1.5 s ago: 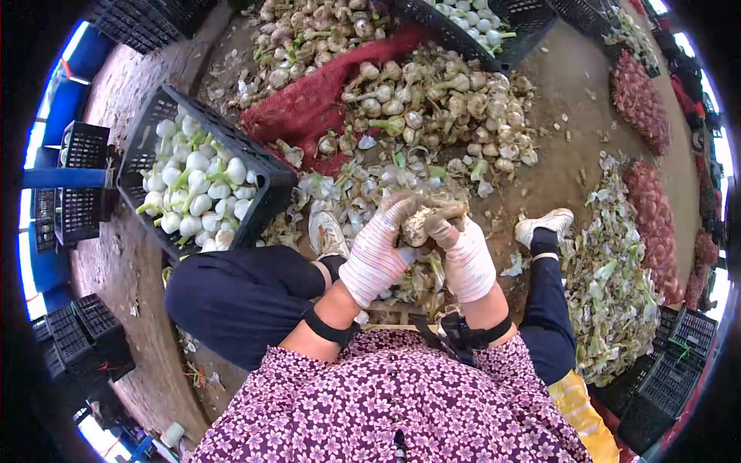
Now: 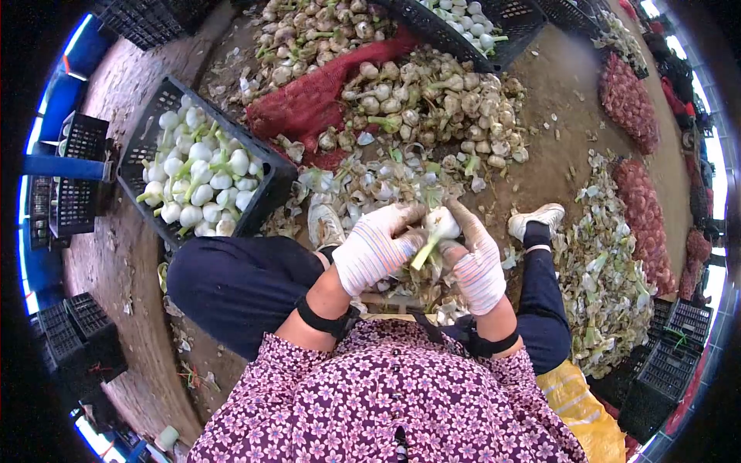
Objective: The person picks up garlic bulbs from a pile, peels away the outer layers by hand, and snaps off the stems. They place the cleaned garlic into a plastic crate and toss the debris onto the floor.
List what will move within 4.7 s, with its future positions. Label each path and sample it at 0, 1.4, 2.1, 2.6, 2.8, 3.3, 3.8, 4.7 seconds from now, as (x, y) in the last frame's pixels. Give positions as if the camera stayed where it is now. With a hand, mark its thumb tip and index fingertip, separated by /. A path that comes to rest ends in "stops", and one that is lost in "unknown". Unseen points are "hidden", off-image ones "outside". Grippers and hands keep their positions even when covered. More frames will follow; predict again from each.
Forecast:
garlic bulb with stem: (440, 225) (418, 204) (409, 199) (247, 174) stops
garlic bulb with stem: hidden hidden hidden hidden hidden (394, 184) (422, 216) (412, 218)
left hand: (425, 237)/(424, 212) (413, 208)/(407, 187) (363, 188)/(368, 187) (378, 192)/(384, 196) (379, 186)/(383, 188) (404, 189)/(395, 171) (424, 239)/(420, 197) (393, 197)/(418, 200)
right hand: (446, 244)/(446, 204) (414, 225)/(414, 184) (406, 218)/(399, 179) (403, 128)/(403, 113) (409, 122)/(409, 111) (420, 200)/(423, 172) (429, 218)/(426, 204) (431, 219)/(425, 206)

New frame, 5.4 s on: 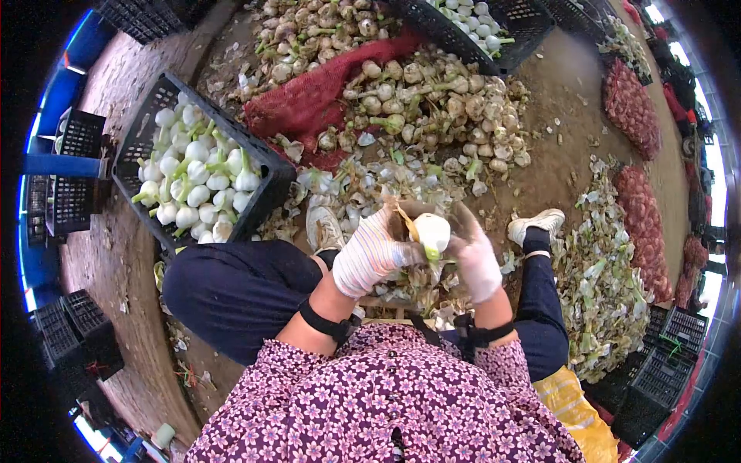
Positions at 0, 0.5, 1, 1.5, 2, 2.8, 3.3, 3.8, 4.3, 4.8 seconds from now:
garlic bulb with stem: (431, 231) (434, 240) (432, 237) (415, 219) (429, 191) hidden hidden hidden hidden hidden
garlic bulb with thick green stem: (393, 123) (393, 123) (393, 123) (393, 123) (393, 123) (384, 142) (418, 211) (420, 229) (423, 233) (436, 232)
left hand: (431, 254)/(433, 207) (420, 252)/(421, 237) (414, 226)/(416, 213) (390, 209)/(396, 204) (381, 194)/(379, 182) (387, 194)/(372, 176) (428, 232)/(414, 187) (432, 241)/(423, 209) (430, 246)/(426, 204) (434, 261)/(435, 211)
right hand: (448, 234)/(450, 207) (437, 254)/(435, 219) (435, 252)/(436, 217) (431, 238)/(425, 207) (444, 201)/(432, 181) (385, 137)/(389, 134) (434, 202)/(425, 194) (446, 234)/(442, 214) (453, 217)/(448, 204) (457, 238)/(443, 207)

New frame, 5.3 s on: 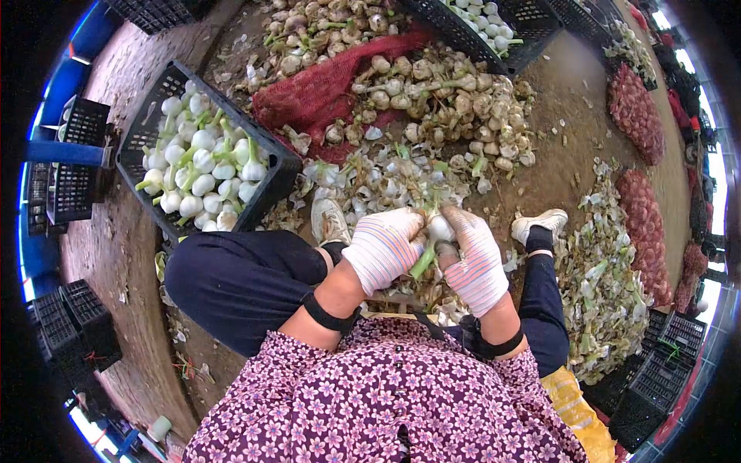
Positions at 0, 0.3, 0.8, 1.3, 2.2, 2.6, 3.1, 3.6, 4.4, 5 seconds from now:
garlic bulb with thick green stem: (440, 228) (431, 221) (435, 223) (236, 183) stops
garlic bulb with stem: hidden hidden hidden hidden (419, 178) (438, 218) (427, 213) (450, 235) (437, 231) (436, 224)
left hand: (425, 236)/(420, 227) (403, 204)/(411, 200) (378, 184)/(393, 182) (367, 196)/(373, 194) (435, 216)/(408, 164) (449, 248)/(429, 189) (433, 223)/(427, 196) (444, 272)/(448, 204) (420, 237)/(415, 222) (419, 233)/(421, 215)
right hand: (449, 244)/(447, 206) (442, 240)/(441, 203) (439, 236)/(421, 209) (357, 128)/(365, 95) (445, 186)/(435, 185) (458, 220)/(445, 202) (447, 227)/(448, 205) (434, 222)/(436, 216) (444, 240)/(447, 205) (443, 237)/(446, 202)

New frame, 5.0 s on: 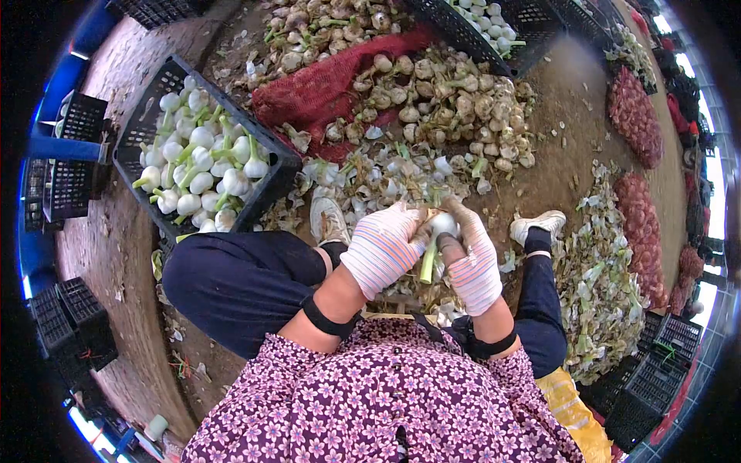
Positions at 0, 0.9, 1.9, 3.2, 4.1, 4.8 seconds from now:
garlic bulb with stem: (442, 227) (424, 224) (199, 136) hidden hidden hidden
left hand: (422, 235)/(424, 217) (392, 201)/(400, 195) (369, 190)/(378, 183) (444, 250)/(440, 185) (445, 256)/(434, 196) (440, 228)/(428, 203)
right hand: (446, 239)/(449, 204) (433, 252)/(438, 208) (359, 129)/(362, 99) (451, 219)/(445, 201) (447, 227)/(438, 211) (455, 233)/(453, 216)

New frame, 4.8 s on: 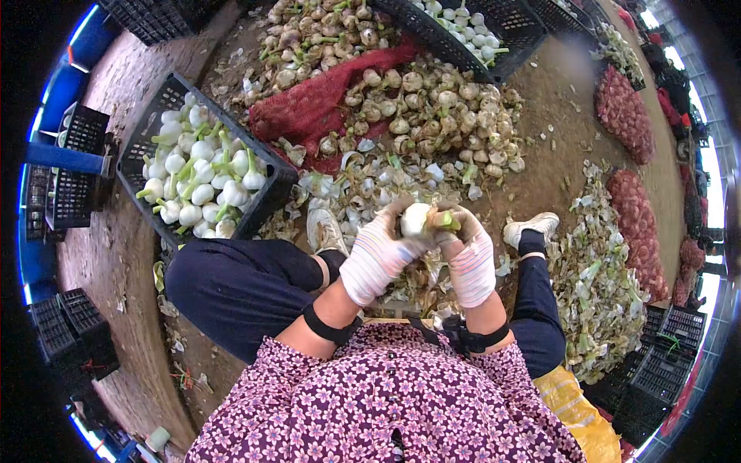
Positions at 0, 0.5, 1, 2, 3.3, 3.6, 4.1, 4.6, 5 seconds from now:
garlic bulb with stem: (419, 221) (436, 245) (440, 232) (425, 224) (187, 135) stops
garlic bulb with stem: hidden hidden hidden hidden (442, 91) (440, 102) (416, 205) (422, 232) (410, 225)
left hand: (424, 226)/(414, 205) (441, 274)/(439, 210) (416, 246)/(421, 221) (412, 213)/(409, 196) (374, 196)/(379, 199) (392, 201)/(383, 187) (425, 230)/(416, 181) (436, 260)/(429, 208) (399, 216)/(420, 218)
right hand: (441, 232)/(438, 215) (441, 218)/(436, 209) (444, 251)/(446, 213) (430, 236)/(421, 208) (428, 120)/(433, 97) (448, 111)/(447, 103) (432, 200)/(427, 188) (439, 233)/(428, 217) (429, 235)/(424, 220)

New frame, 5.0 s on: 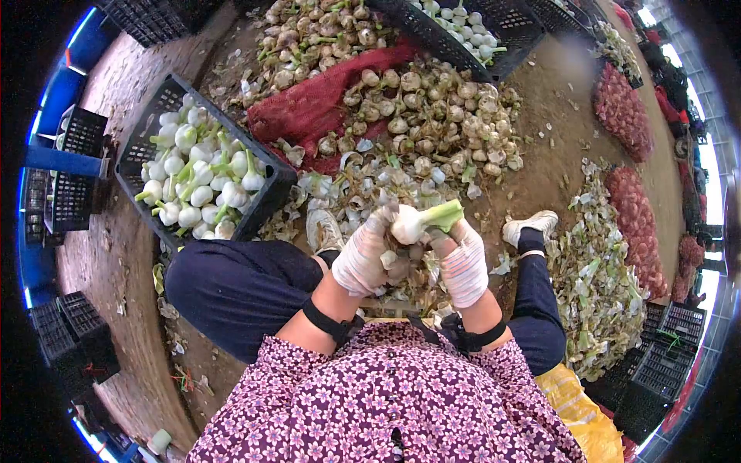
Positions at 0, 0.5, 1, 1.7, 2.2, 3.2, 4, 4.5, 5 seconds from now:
garlic bulb with stem: (410, 225) (421, 233) (439, 231) (418, 230) (424, 218) hidden hidden hidden hidden
garlic bulb with stem: hidden hidden hidden hidden hidden hidden (434, 245) (463, 288) (484, 304)
left hand: (399, 216)/(420, 218) (418, 238)/(426, 212) (427, 249)/(431, 215) (398, 224)/(403, 226) (388, 204)/(397, 197) (405, 206)/(390, 186) (455, 279)/(435, 209) (467, 309)/(466, 251) (510, 330)/(505, 272)
right hand: (429, 234)/(424, 219) (442, 223)/(433, 213) (450, 243)/(446, 211) (435, 246)/(427, 216) (437, 238)/(415, 220) (467, 159)/(462, 153) (474, 254)/(456, 224) (497, 302)/(468, 264) (501, 321)/(493, 298)

